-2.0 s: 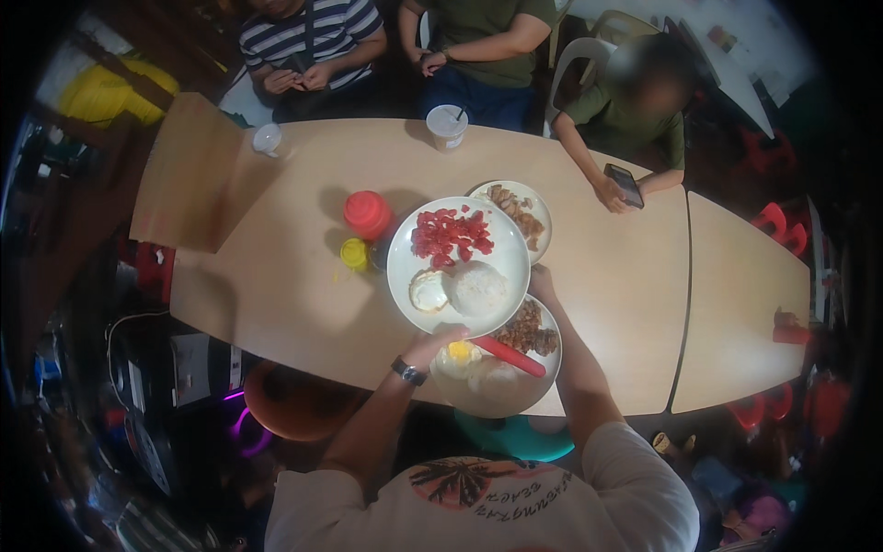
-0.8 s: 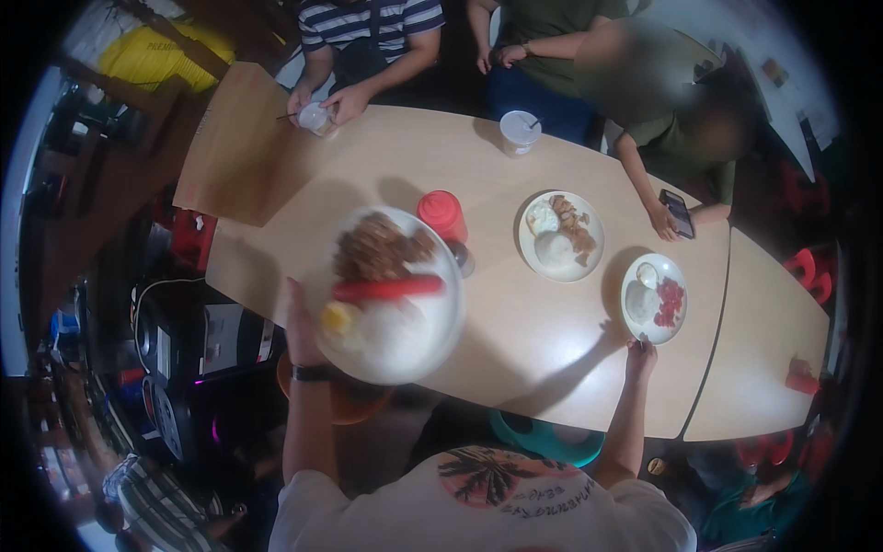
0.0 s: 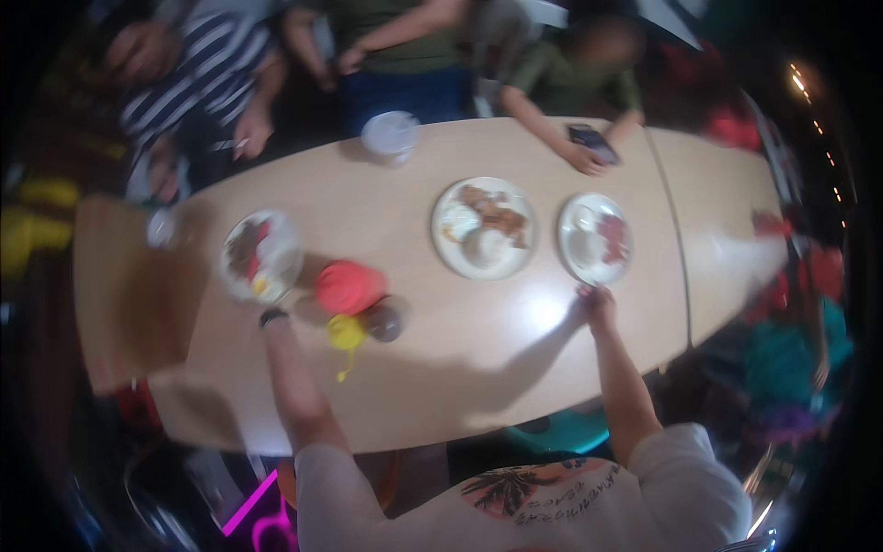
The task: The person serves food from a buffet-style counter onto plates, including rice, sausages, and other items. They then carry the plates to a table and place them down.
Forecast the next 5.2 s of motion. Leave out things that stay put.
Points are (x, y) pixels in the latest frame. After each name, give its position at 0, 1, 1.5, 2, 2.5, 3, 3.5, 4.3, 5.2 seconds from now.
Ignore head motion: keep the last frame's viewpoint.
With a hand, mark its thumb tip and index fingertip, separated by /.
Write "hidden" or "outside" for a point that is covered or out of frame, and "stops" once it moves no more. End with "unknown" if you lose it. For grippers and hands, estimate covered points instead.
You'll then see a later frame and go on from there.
left hand: (232, 288)/(236, 282) (672, 436)/(683, 408) outside outside outside outside outside outside outside
right hand: (600, 283)/(592, 285) (585, 459)/(586, 459) outside outside outside outside outside outside outside

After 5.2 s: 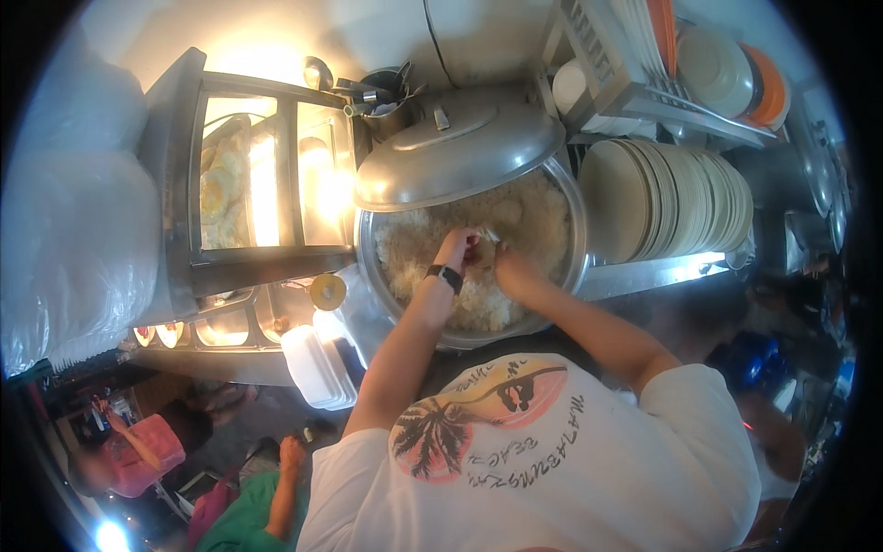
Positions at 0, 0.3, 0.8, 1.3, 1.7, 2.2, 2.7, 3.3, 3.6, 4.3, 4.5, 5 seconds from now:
cream plastic cup with handle: (479, 247) (458, 240) (449, 248) (425, 264) (419, 255) (566, 248) (605, 245) (778, 307) (803, 352) (819, 365) (810, 364) (800, 365)
white rice paddle: (493, 240) (500, 216) (447, 269) (454, 242) (548, 280) hidden hidden hidden hidden hidden hidden hidden
left hand: (474, 228)/(475, 235) (427, 244)/(430, 253) (407, 256)/(403, 269) (410, 268)/(419, 279) (360, 274)/(374, 294) (512, 289)/(545, 309) (554, 273)/(579, 282) (783, 280)/(780, 291) (809, 330)/(808, 337) (825, 350)/(826, 353) (817, 352)/(817, 353) (806, 354)/(807, 355)
right hand: (504, 267)/(504, 244) (531, 249)/(521, 205) (464, 299)/(452, 270) (457, 254)/(447, 253) (539, 247)/(541, 233) (644, 1)/outside (718, 0)/outside (695, 390)/(683, 379) (705, 433)/(700, 423) (790, 438)/(795, 437) (778, 440)/(781, 443) (772, 435)/(777, 436)

